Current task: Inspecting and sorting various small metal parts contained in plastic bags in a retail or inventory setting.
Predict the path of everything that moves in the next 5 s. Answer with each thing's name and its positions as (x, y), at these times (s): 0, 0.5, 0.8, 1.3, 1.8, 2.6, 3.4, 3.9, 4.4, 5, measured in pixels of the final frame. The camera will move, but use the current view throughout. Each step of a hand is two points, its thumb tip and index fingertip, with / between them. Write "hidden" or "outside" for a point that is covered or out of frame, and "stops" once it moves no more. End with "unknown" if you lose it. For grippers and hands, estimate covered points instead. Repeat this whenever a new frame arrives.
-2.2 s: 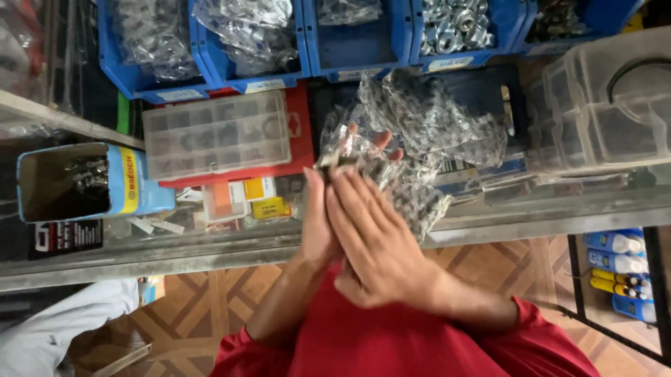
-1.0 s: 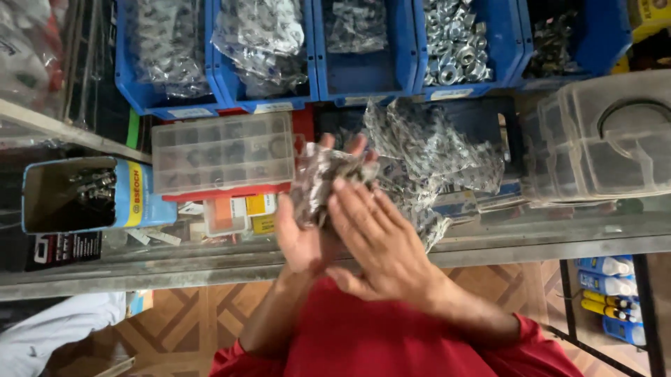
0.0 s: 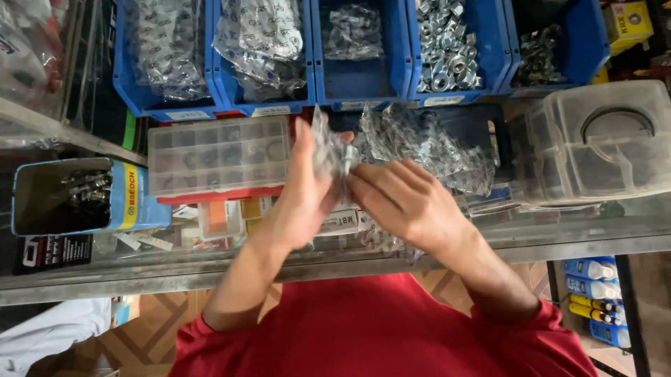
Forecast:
small clear bag of metal parts: (333, 157) (364, 68) (354, 42) (354, 52) (349, 72) (343, 88) stops
small printed bag of metal parts: (390, 241) (390, 241) (390, 241) (390, 241) (390, 241) (383, 230) (334, 208) (337, 161) (336, 169) (340, 165)
dark wiping rag: (380, 161) (434, 103) (428, 25) hidden hidden hidden hidden (344, 161) (351, 167) (342, 178)
left hand: (286, 132)/(358, 128) (352, 99)/(301, 43) (335, 39)/outside (338, 47)/outside (333, 95)/(333, 97) (378, 250)/(358, 218) (350, 256)/(353, 226) (328, 188)/(354, 171) (326, 192)/(336, 169) (323, 190)/(333, 160)
right hand: (358, 192)/(348, 184) (400, 104)/(409, 83) (394, 73)/(397, 19) (365, 76)/(375, 67) (372, 82)/(384, 85) (424, 264)/(409, 233) (357, 260)/(352, 229) (354, 234)/(337, 179) (364, 223)/(344, 178) (329, 261)/(340, 185)

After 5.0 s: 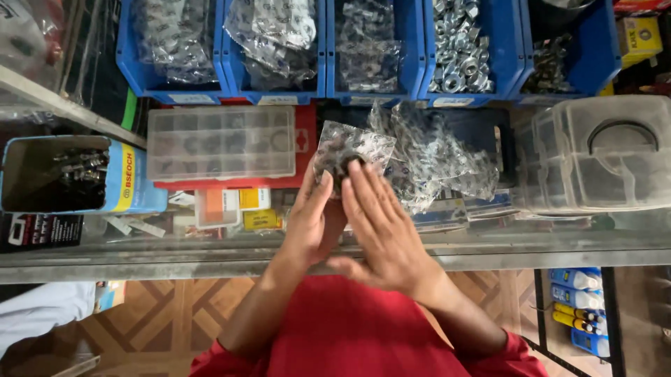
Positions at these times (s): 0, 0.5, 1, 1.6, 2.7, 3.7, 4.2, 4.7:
small printed bag of metal parts: (353, 155) (345, 166) (339, 172) (358, 185) (334, 183) (321, 183) (338, 194) (327, 175)
dark wiping rag: (351, 170) (347, 169) (342, 169) (375, 222) (307, 222) (339, 210) (351, 203) (351, 195)
left hand: (330, 181)/(341, 150) (335, 209)/(368, 174) (310, 191)/(335, 163) (318, 179)/(324, 174) (289, 269)/(301, 173) (293, 210)/(321, 159) (309, 210)/(344, 183) (306, 173)/(319, 128)
right hand: (333, 253)/(349, 176) (332, 244)/(345, 158) (324, 258)/(323, 184) (358, 221)/(364, 202) (305, 317)/(303, 212) (317, 271)/(322, 202) (361, 200)/(342, 172) (341, 235)/(338, 201)

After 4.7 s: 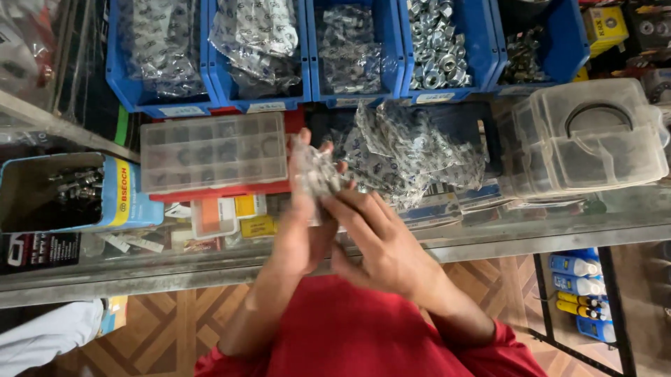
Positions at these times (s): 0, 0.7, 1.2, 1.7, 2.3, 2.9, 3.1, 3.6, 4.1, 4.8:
small printed bag of metal parts: (317, 178) (344, 41) (331, 37) (334, 45) (340, 59) stops
long printed bag of metal parts: hidden hidden hidden hidden hidden (347, 183) (347, 183) (347, 183) (340, 190) (309, 228)
dark wiping rag: (341, 194) hidden hidden hidden (381, 56) (379, 114) (378, 130) (377, 166) (377, 160) (381, 169)
left hand: (296, 176)/(306, 135) (355, 56)/outside (324, 54)/(312, 23) (320, 84)/(314, 55) (327, 127)/(325, 95) (337, 174)/(326, 139) (318, 198)/(307, 165) (334, 204)/(303, 167) (342, 205)/(299, 187) (281, 244)/(283, 233)
right hand: (335, 234)/(329, 200) (375, 89)/(370, 56) (368, 54)/(369, 49) (364, 75)/(371, 80) (370, 66)/(361, 50) (374, 189)/(374, 127) (361, 215)/(355, 142) (360, 207)/(343, 165) (363, 200)/(349, 169) (364, 194)/(354, 171)

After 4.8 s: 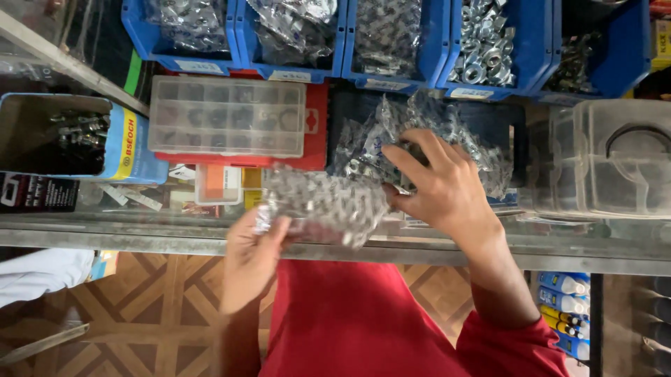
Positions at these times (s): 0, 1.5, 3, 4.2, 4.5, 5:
long printed bag of metal parts: (323, 204) (356, 144) (337, 133) (376, 139) (350, 155) (408, 89)
dark wiping rag: (412, 155) (342, 182) (382, 146) (371, 146) (368, 146) (439, 183)
left hand: (292, 216)/(296, 206) (333, 145)/(342, 119) (316, 178)/(320, 144) (342, 201)/(362, 172) (325, 212)/(341, 198) (392, 141)/(387, 68)
right hand: (388, 178)/(383, 153) (339, 260)/(330, 198) (359, 190)/(384, 158) (329, 252)/(336, 117) (330, 234)/(371, 114) (409, 172)/(421, 159)

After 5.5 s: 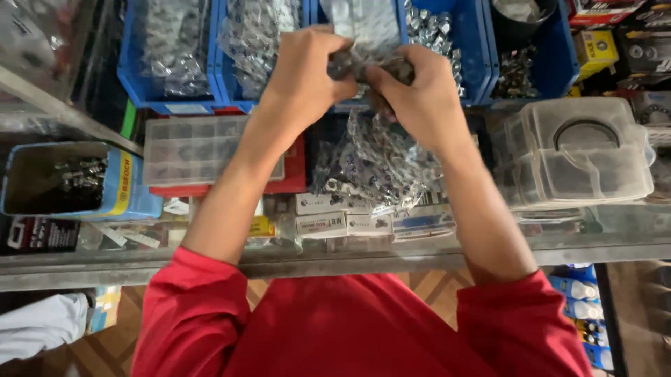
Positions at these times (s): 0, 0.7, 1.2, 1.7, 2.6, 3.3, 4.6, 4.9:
long printed bag of metal parts: (364, 31) (355, 51) (345, 57) stops
clear printed bag of washers: hidden (366, 158) (366, 158) (359, 164) (357, 185) (350, 143) (366, 156) (359, 159)
dark wiping rag: (392, 82) (446, 150) hidden hidden (401, 197) (342, 169) hidden hidden
left hand: (354, 85)/(358, 49) (337, 74)/(340, 72) (342, 210)/(327, 172) (336, 196)/(338, 195) (331, 185)/(330, 181) (328, 182)/(337, 139) (332, 193)/(359, 189) (313, 206)/(321, 167)
right hand: (375, 75)/(387, 75) (428, 148)/(417, 124) (376, 190)/(374, 146) (375, 195)/(377, 151) (371, 213)/(378, 169) (346, 206)/(340, 162) (322, 247)/(336, 145) (305, 254)/(318, 156)

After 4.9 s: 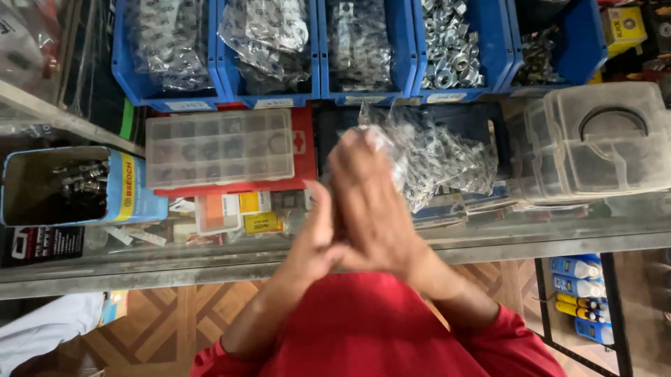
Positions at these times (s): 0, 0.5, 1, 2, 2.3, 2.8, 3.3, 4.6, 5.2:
clear printed bag of washers: (380, 162) (360, 181) (349, 182) (309, 173) (340, 200) (335, 185) (377, 171) (363, 36) (355, 28)
dark wiping rag: hidden hidden (390, 202) (323, 204) (358, 190) (355, 188) (409, 236) hidden hidden
left hand: (328, 210)/(334, 167) (357, 204)/(348, 161) (317, 188)/(316, 160) (288, 184)/(320, 147) (348, 233)/(349, 210) (319, 200)/(339, 178) (359, 190)/(321, 135) (363, 42)/(354, 37) (333, 52)/(337, 47)
right hand: (323, 264)/(333, 158) (351, 241)/(383, 138) (372, 223)/(379, 189) (318, 311)/(320, 219) (338, 259)/(370, 159) (332, 256)/(348, 186) (380, 229)/(391, 214) (373, 36)/(379, 24) (369, 60)/(368, 33)

